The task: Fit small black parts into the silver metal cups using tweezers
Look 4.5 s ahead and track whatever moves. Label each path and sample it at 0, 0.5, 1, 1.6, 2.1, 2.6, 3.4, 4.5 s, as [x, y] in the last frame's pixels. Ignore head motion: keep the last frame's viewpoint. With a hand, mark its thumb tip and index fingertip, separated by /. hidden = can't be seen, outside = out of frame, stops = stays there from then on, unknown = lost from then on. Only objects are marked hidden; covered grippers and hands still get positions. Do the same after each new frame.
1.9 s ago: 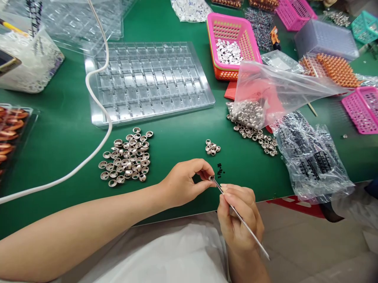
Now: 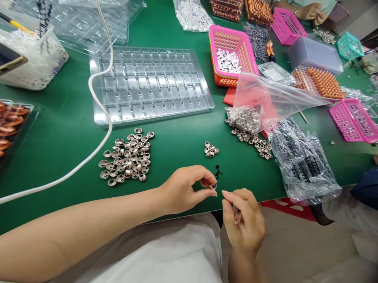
metal tweezers: [236, 212] [220, 212] [276, 209] [273, 212] [246, 222] [243, 220] [244, 220] [262, 229]
right hand: [226, 203]/[224, 195] [219, 201]/[215, 189] [268, 204]/[254, 192] [247, 199]/[250, 195] [225, 202]/[230, 199] [222, 201]/[227, 197] [223, 201]/[227, 197] [247, 207]/[239, 202]

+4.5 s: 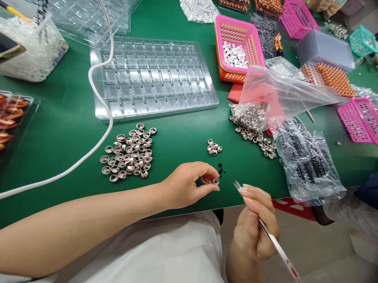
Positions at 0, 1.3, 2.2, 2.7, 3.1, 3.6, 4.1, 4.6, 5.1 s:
metal tweezers: [267, 231] [229, 227] [230, 231] [230, 232] [231, 231] [230, 230] [228, 231] [227, 227] [234, 226]
silver metal cup: [216, 181] [219, 203] [221, 205] [219, 203] [221, 202] stops
left hand: [218, 187]/[217, 182] [223, 208]/[222, 204] [219, 201]/[226, 206] [216, 199]/[225, 206] [219, 200]/[225, 203] [219, 199]/[226, 202] [217, 199]/[224, 205] [215, 200]/[221, 203] [220, 204]/[224, 203]
right hand: [251, 207]/[243, 202] [228, 214]/[219, 205] [233, 222]/[218, 209] [232, 221]/[217, 209] [233, 219]/[218, 207] [233, 220]/[218, 207] [234, 220]/[216, 207] [230, 216]/[215, 204] [230, 209]/[220, 205]

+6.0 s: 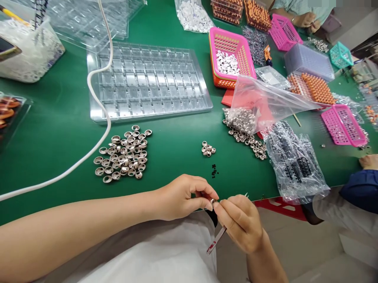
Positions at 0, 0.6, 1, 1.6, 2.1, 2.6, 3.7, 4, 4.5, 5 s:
metal tweezers: [224, 228] [223, 234] [219, 224] [255, 208] [262, 210] [256, 211] [246, 211] [243, 210] [249, 216] [247, 213]
silver metal cup: [213, 202] [213, 203] [212, 200] [165, 169] [162, 169] [162, 169] [162, 169] hidden hidden hidden
left hand: [214, 206]/[217, 204] [212, 205]/[217, 207] [209, 203]/[214, 203] [167, 169]/[165, 170] [187, 144]/[185, 147] [136, 149]/[138, 149] [162, 172]/[157, 164] [162, 165]/[162, 165] [195, 146]/[206, 142] [201, 145]/[205, 145]
right hand: [224, 217]/[214, 208] [224, 221]/[211, 210] [220, 213]/[208, 207] [241, 192]/[240, 191] [248, 196]/[246, 193] [240, 197]/[240, 195] [233, 201]/[233, 200] [231, 202]/[229, 201] [236, 203]/[235, 202] [235, 202]/[233, 200]

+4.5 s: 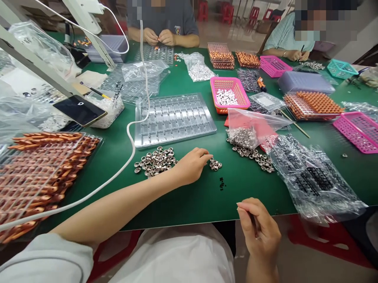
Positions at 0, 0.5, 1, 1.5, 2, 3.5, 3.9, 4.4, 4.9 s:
metal tweezers: [254, 223] [253, 221] [248, 219] [266, 214] [255, 203] [248, 187] [246, 187] [263, 189] hidden
silver metal cup: hidden hidden [212, 161] [211, 189] [214, 191] [212, 187] [213, 191] [214, 189] [206, 172]
left hand: [204, 162]/[213, 158] [209, 161]/[212, 161] [210, 162]/[213, 161] [208, 193]/[212, 193] [213, 194]/[220, 193] [211, 189]/[215, 188] [211, 194]/[215, 195] [212, 191]/[217, 192] [207, 175]/[209, 171]
right hand: [241, 211]/[239, 209] [241, 211]/[238, 207] [236, 211]/[233, 208] [258, 208]/[244, 203] [262, 204]/[245, 198] [238, 184]/[239, 183] [237, 185]/[237, 184] [259, 188]/[250, 186] [220, 185]/[219, 179]

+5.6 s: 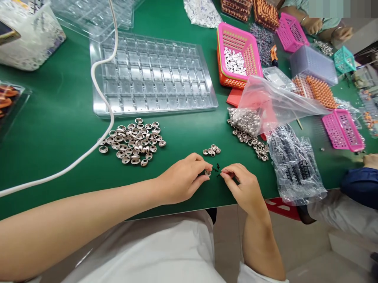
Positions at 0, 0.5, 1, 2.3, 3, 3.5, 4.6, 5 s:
metal tweezers: hidden hidden hidden [261, 181] [253, 188] [250, 186] [248, 186] [246, 198]
silver metal cup: [208, 173] [210, 188] [208, 179] [209, 177] [210, 176] [212, 193] stops
left hand: [206, 176]/[211, 175] [208, 188]/[210, 192] [206, 181]/[210, 184] [209, 180]/[214, 179] [208, 179]/[213, 178] [210, 194]/[213, 195] [210, 196]/[208, 200] [210, 195]/[211, 197]
right hand: [224, 173]/[221, 175] [223, 176]/[220, 179] [216, 179]/[220, 164] [247, 175]/[243, 172] [242, 181]/[241, 179] [239, 180]/[237, 179] [237, 181]/[236, 179] [232, 191]/[233, 186]

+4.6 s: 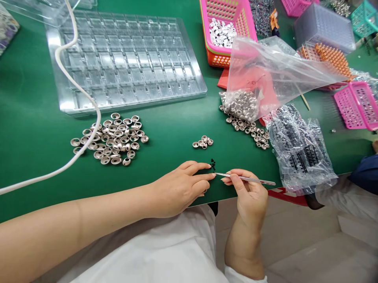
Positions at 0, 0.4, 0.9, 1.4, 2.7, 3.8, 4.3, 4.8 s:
metal tweezers: [245, 178] [243, 192] [245, 190] [242, 188] [241, 187] [248, 196] [239, 204] [235, 207]
silver metal cup: [204, 191] [204, 190] [201, 182] [201, 181] stops
left hand: [203, 191]/[202, 195] [203, 191]/[204, 193] [200, 184]/[203, 184] [201, 182]/[203, 184] [200, 183]/[203, 183] [199, 179]/[203, 180] [200, 180]/[205, 179] [200, 181]/[206, 177]
right hand: [233, 174]/[233, 172] [227, 185]/[227, 180] [230, 184]/[231, 180] [227, 182]/[227, 179] [226, 181]/[225, 177] [233, 186]/[232, 186] [222, 193]/[223, 191] [218, 194]/[218, 192]

